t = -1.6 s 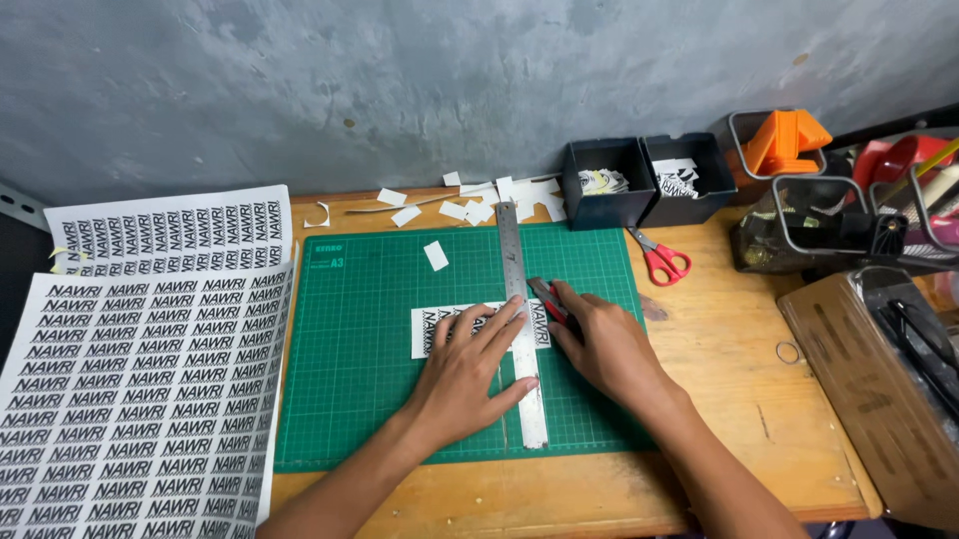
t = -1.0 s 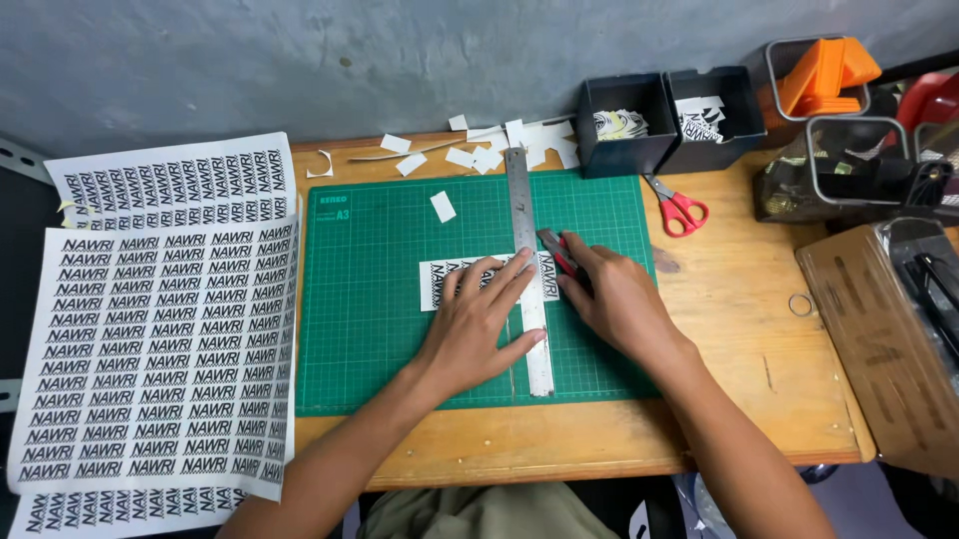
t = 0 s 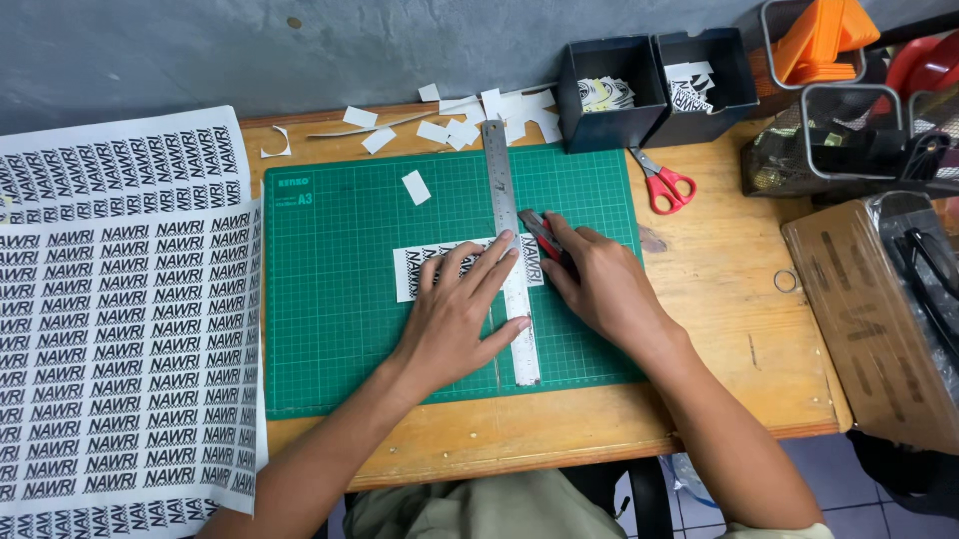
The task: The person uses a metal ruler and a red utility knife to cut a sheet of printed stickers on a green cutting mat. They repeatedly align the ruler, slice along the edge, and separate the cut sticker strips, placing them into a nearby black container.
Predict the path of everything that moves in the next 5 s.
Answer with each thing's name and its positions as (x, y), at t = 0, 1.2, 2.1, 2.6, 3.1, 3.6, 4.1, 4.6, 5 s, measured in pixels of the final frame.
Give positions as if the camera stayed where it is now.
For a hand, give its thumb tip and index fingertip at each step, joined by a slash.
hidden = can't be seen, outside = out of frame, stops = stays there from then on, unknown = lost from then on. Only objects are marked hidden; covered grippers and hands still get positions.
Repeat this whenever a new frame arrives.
right hand: (548, 266)/(548, 218) (548, 267)/(546, 219) (548, 267)/(547, 218) (548, 265)/(549, 214) (548, 264)/(549, 214) (549, 269)/(550, 221) (552, 255)/(562, 207) stops

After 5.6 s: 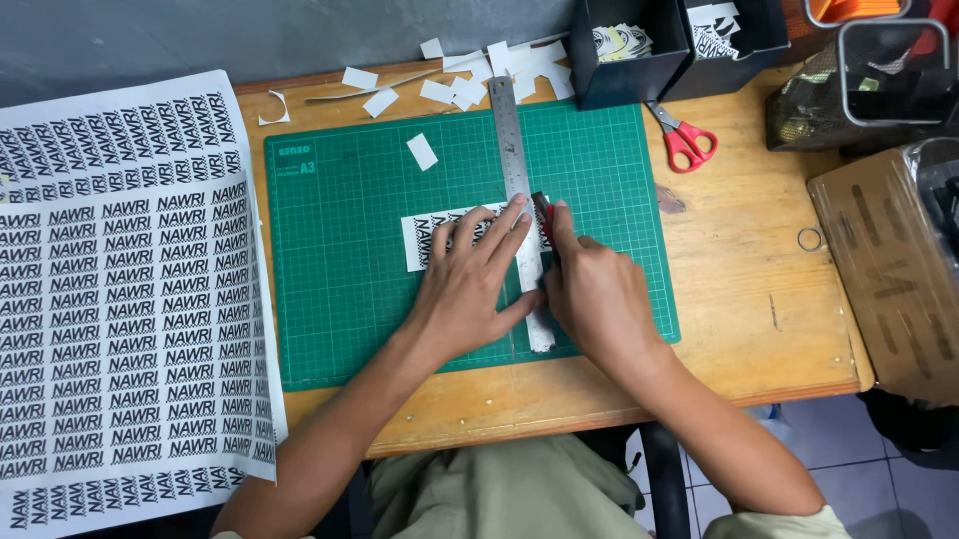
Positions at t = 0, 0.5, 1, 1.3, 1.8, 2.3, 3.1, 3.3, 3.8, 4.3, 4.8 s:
red utility knife: (547, 228) (541, 227) (550, 276) (554, 285) (582, 162) (569, 161) stops
single NAWRI sticker: (546, 224) (546, 224) (546, 224) (546, 224) (546, 224) (546, 224) (544, 221) (543, 220) (543, 222) (542, 219) (549, 205)
right hand: (563, 272)/(561, 211) (553, 287)/(558, 209) (571, 328)/(563, 257) (575, 343)/(568, 268) (587, 191)/(581, 137) (562, 224)/(524, 183) (551, 222)/(552, 140) (544, 229)/(548, 146) (545, 220)/(544, 148) (549, 240)/(545, 157) (557, 226)/(553, 192)

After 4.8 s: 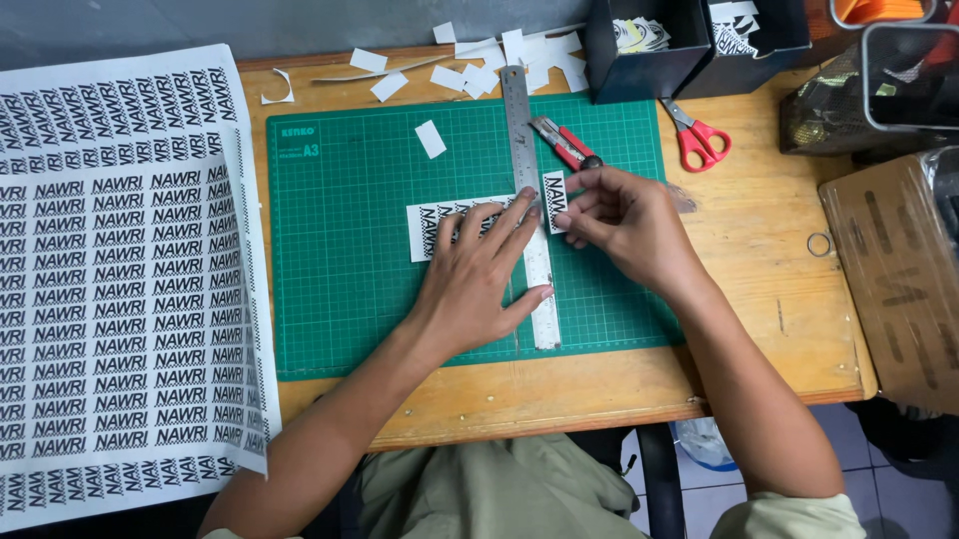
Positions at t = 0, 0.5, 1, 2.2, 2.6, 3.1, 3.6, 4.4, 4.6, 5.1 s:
single NAWRI sticker: (556, 202) (582, 171) (640, 124) (782, 48) (786, 43) (776, 44) (763, 35) stops
left hand: (549, 290)/(538, 216) (564, 277)/(558, 205) (580, 234)/(581, 225) (735, 137)/(746, 63) (727, 140)/(739, 58) (718, 143)/(726, 61) (710, 147)/(724, 60) (692, 160)/(716, 57) (693, 160)/(717, 57) (695, 162)/(724, 59)
right hand: (565, 224)/(562, 189) (591, 183)/(584, 166) (635, 141)/(632, 132) (766, 72)/(783, 49) (765, 67)/(777, 58) (759, 68)/(770, 52) (748, 69)/(773, 30) (752, 64)/(777, 23) stops

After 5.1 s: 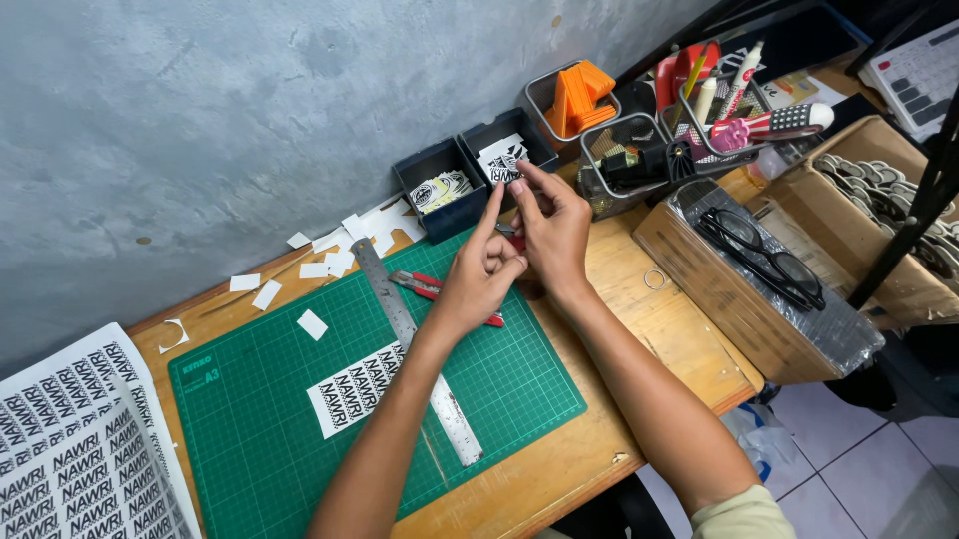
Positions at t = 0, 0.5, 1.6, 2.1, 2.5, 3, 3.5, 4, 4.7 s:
red utility knife: (435, 290) (435, 290) (438, 296) (427, 305) (424, 301) (421, 312) stops
strip of NAWRI stickers: (361, 388) (361, 388) (368, 383) (375, 371) stops
left hand: (516, 262)/(498, 187) (459, 247)/(465, 189) (386, 399)/(388, 366) (413, 380)/(388, 342) (440, 422)/(407, 355) (450, 422)/(403, 347) stops
right hand: (518, 184)/(519, 158) (464, 237)/(454, 220) (465, 318)/(459, 287) (434, 331)/(440, 291) (433, 323)/(442, 301) (436, 338)/(431, 304) stops

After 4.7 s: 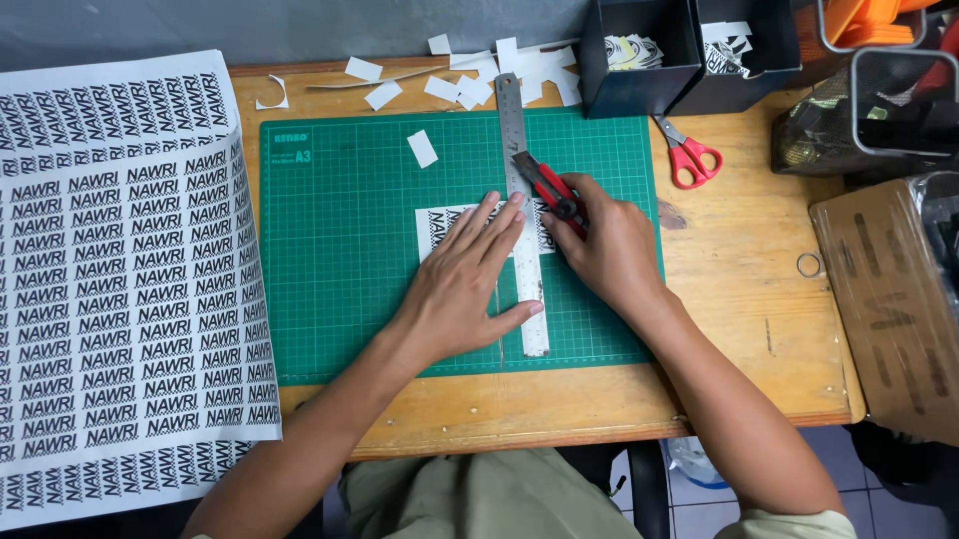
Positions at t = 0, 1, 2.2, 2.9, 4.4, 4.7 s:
red utility knife: (553, 192) (579, 171) (576, 177) (565, 192) (558, 233) (553, 233)
right hand: (550, 223)/(560, 182) (571, 196)/(583, 160) (567, 203)/(577, 142) (568, 222)/(567, 159) (567, 271)/(558, 211) (565, 276)/(554, 212)

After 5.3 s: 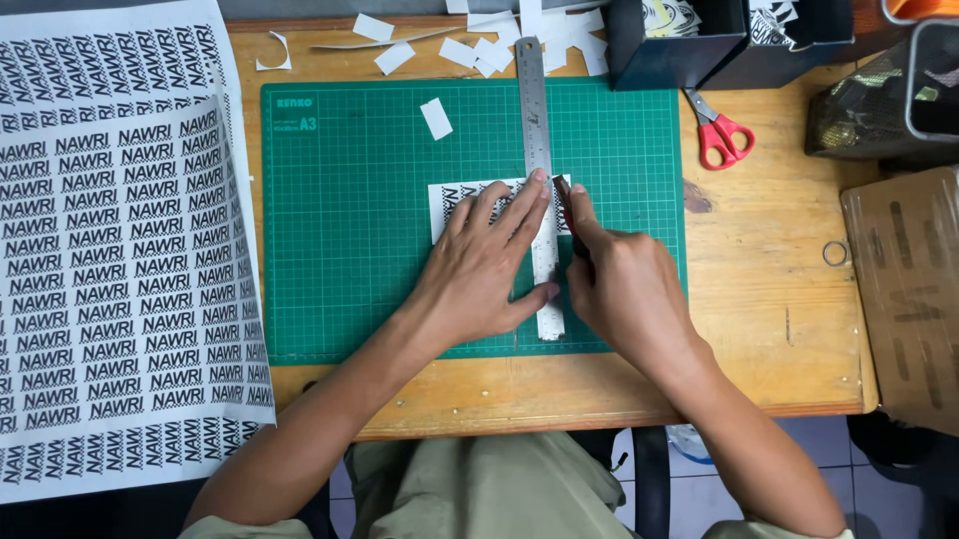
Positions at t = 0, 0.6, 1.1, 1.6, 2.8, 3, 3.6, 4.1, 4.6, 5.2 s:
red utility knife: (569, 217) (575, 251) (580, 258) (569, 219) (570, 281) (579, 284) (602, 136) stops
single NAWRI sticker: (562, 210) (562, 210) (562, 210) (562, 210) (575, 209) (569, 207) (569, 207) (574, 214) (546, 200) (535, 230)
left hand: (550, 291)/(547, 194) (550, 291)/(547, 195) (552, 292)/(545, 196) (553, 294)/(545, 196) (553, 290)/(544, 195) (553, 292)/(546, 198) (558, 289)/(548, 193) (560, 289)/(548, 196) (540, 223)/(533, 218) (524, 218)/(524, 226)
right hand: (584, 268)/(574, 195) (590, 297)/(577, 224) (590, 291)/(581, 227) (579, 260)/(578, 194) (587, 332)/(577, 256) (587, 329)/(585, 258) (601, 159)/(614, 102) (575, 217)/(560, 151) (573, 190)/(577, 150) (554, 233)/(543, 166)

